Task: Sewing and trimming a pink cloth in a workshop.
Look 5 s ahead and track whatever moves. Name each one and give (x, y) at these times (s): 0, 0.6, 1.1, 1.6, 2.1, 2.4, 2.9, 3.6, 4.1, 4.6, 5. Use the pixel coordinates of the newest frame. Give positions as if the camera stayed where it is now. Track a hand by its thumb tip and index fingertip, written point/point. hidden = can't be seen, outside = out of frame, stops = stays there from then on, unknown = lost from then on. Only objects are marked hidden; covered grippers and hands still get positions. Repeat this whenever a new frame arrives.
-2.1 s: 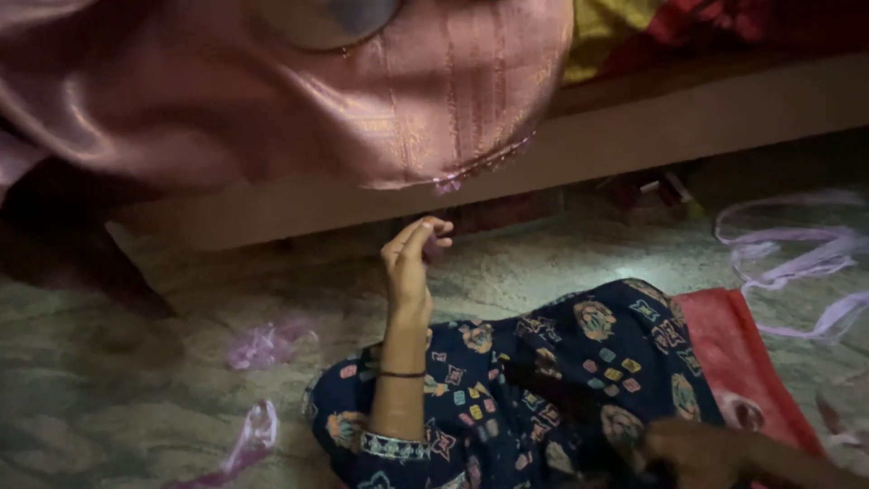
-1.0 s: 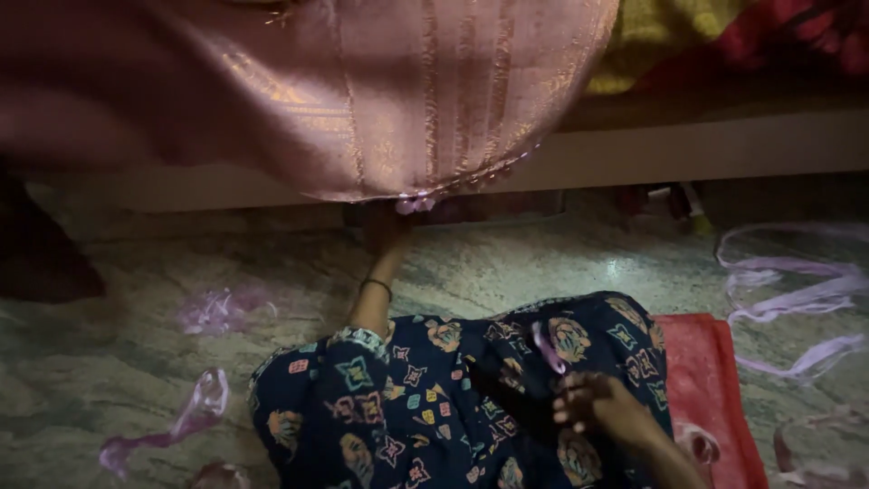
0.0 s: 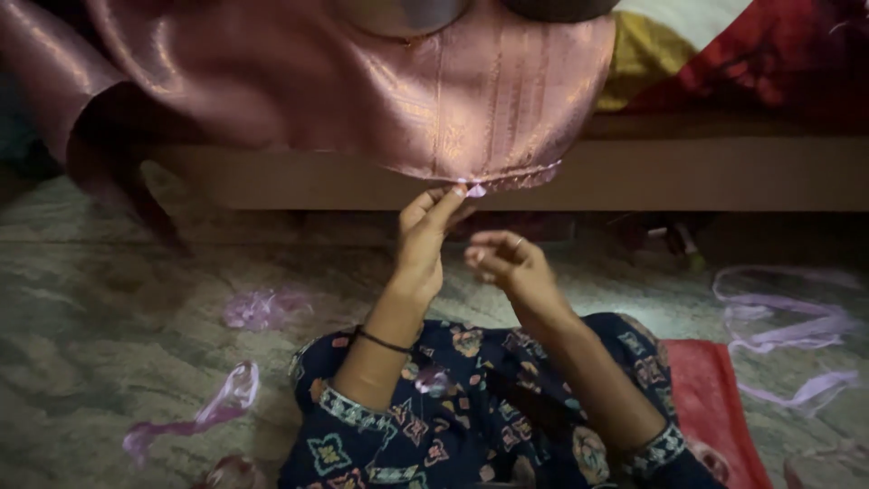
pink satin cloth with tassels: (346, 92) (337, 91) (349, 88) (362, 95) (368, 100) (378, 93) (371, 95) (374, 91) (372, 85) (388, 92) (363, 96)
left hand: (456, 194)/(460, 193) (462, 197)/(465, 201) (451, 185)/(465, 183) (480, 196)/(484, 196) (471, 203)/(475, 205) (472, 202)/(481, 195) (472, 202)/(475, 199) (471, 200)/(473, 198) (473, 201)/(476, 201) (462, 182)/(470, 184) (471, 194)/(481, 199)
right hand: (474, 259)/(469, 248) (481, 204)/(492, 187) (507, 221)/(516, 206) (589, 174)/(568, 176) (586, 182)/(582, 183) (542, 194)/(540, 182) (528, 211)/(534, 194) (516, 207)/(521, 185) (494, 211)/(501, 189) (558, 241)/(561, 229) (597, 187)/(605, 173)

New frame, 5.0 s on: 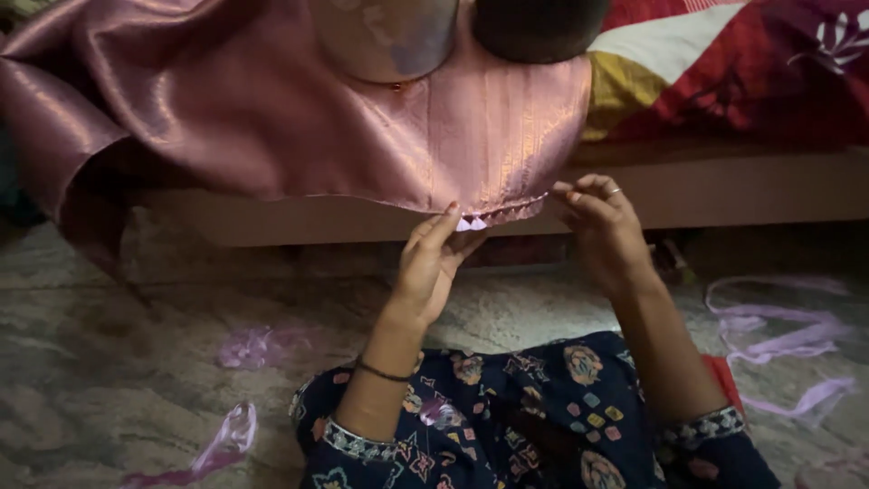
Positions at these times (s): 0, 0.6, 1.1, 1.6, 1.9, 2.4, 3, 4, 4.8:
pink satin cloth with tassels: (337, 120) (330, 110) (335, 111) (322, 110) (321, 110) (329, 113) (342, 113) (352, 99) (387, 98)
left hand: (452, 208)/(463, 213) (436, 204)/(433, 184) (432, 166)/(424, 165) (436, 149)/(436, 152) (436, 150)/(438, 153) (459, 227)/(458, 212) (468, 221)/(471, 218) (513, 217)/(514, 208) (481, 212)/(514, 200)
right hand: (576, 197)/(584, 183) (598, 198)/(588, 178) (597, 149)/(589, 164) (600, 131)/(591, 149) (601, 130)/(591, 145) (574, 196)/(571, 182) (533, 221)/(533, 211) (541, 241)/(546, 237) (575, 207)/(564, 191)

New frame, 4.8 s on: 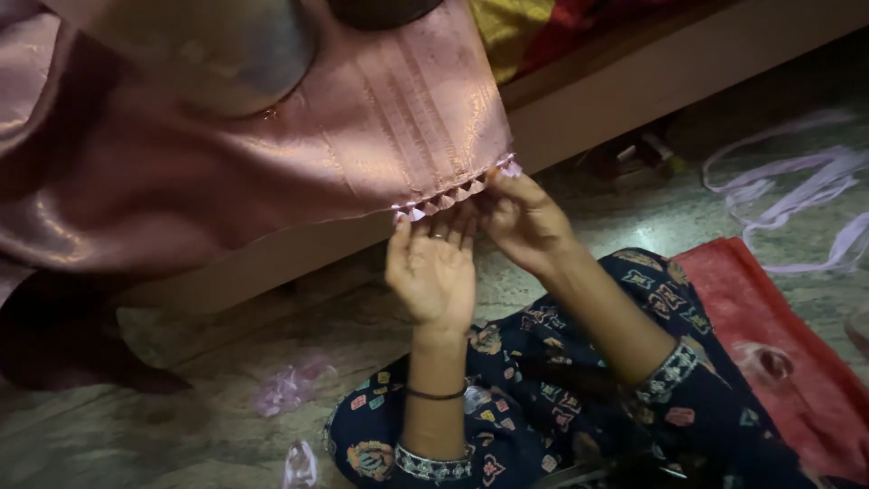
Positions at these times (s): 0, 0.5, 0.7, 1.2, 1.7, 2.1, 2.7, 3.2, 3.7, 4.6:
pink satin cloth with tassels: (251, 149) (260, 151) (265, 151) (255, 158) (232, 160) (235, 169) (237, 161) (234, 167) (229, 163) (224, 167)
left hand: (401, 223)/(432, 195) (376, 229)/(395, 206) (370, 231)/(391, 210) (369, 218)/(369, 204) (364, 215)/(372, 213) (396, 218)/(410, 221) (405, 229)/(409, 223) (403, 237)/(413, 231) (386, 253)/(392, 247) (374, 216)/(388, 211)
right hand: (497, 177)/(484, 163) (490, 182)/(491, 171) (494, 183)/(497, 169) (431, 206)/(432, 189) (459, 226)/(468, 214) (445, 254)/(447, 245) (413, 221)/(414, 221) (424, 214)/(417, 233) (412, 219)/(401, 234) (598, 390)/(601, 391)

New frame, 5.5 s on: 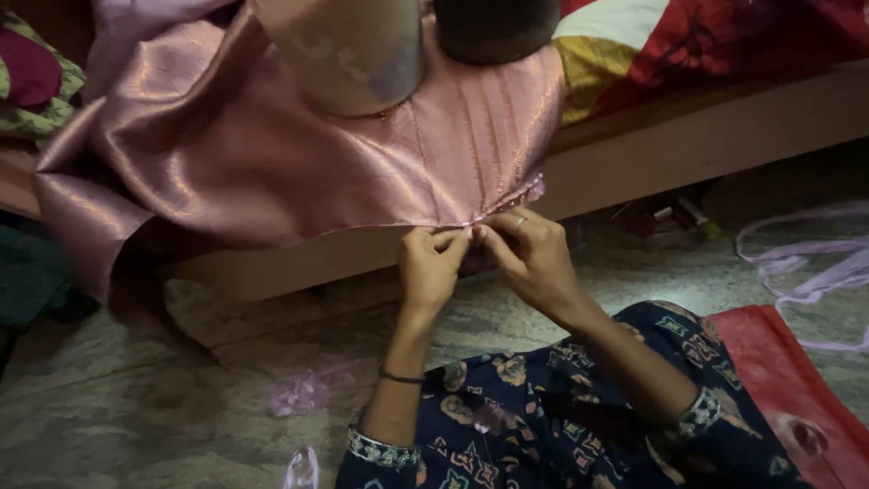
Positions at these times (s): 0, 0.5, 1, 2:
pink satin cloth with tassels: (329, 149) (326, 155) (352, 156) (343, 163)
left hand: (467, 228)/(461, 234) (472, 231)/(461, 245) (476, 256)/(461, 243) (526, 239)/(488, 226)
right hand: (481, 235)/(479, 226) (482, 231)/(480, 226) (481, 229)/(471, 244) (499, 241)/(483, 244)

